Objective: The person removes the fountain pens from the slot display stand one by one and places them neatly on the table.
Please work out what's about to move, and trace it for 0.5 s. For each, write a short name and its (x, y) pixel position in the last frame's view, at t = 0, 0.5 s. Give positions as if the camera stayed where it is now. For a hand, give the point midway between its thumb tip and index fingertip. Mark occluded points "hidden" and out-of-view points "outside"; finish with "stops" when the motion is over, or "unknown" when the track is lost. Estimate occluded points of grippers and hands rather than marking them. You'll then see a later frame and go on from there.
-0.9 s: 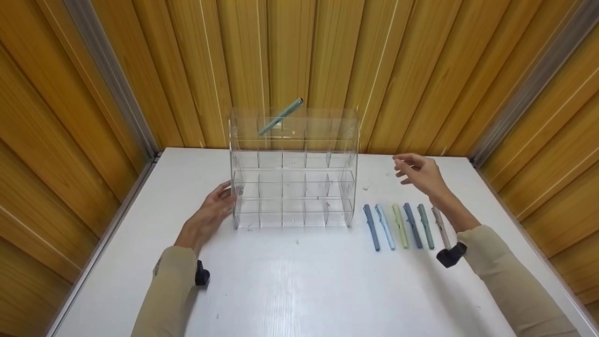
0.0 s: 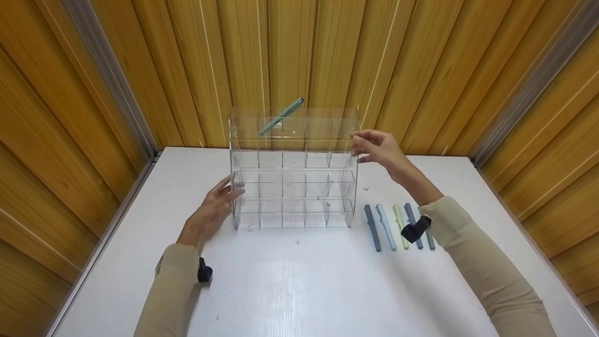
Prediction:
right hand: (356, 142) (327, 118)

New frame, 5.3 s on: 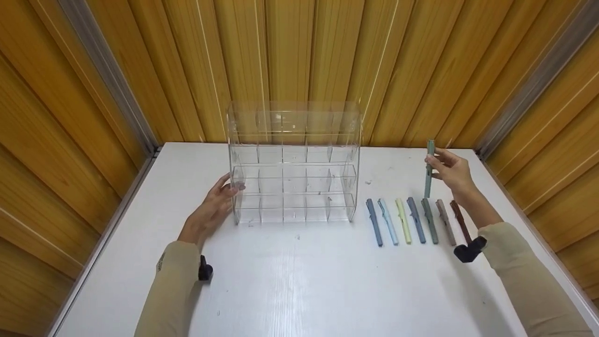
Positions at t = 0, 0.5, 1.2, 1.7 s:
grey-green fountain pen: (430, 168) (460, 187) (482, 215) (486, 229)
right hand: (433, 156) (460, 175) (484, 203) (488, 217)

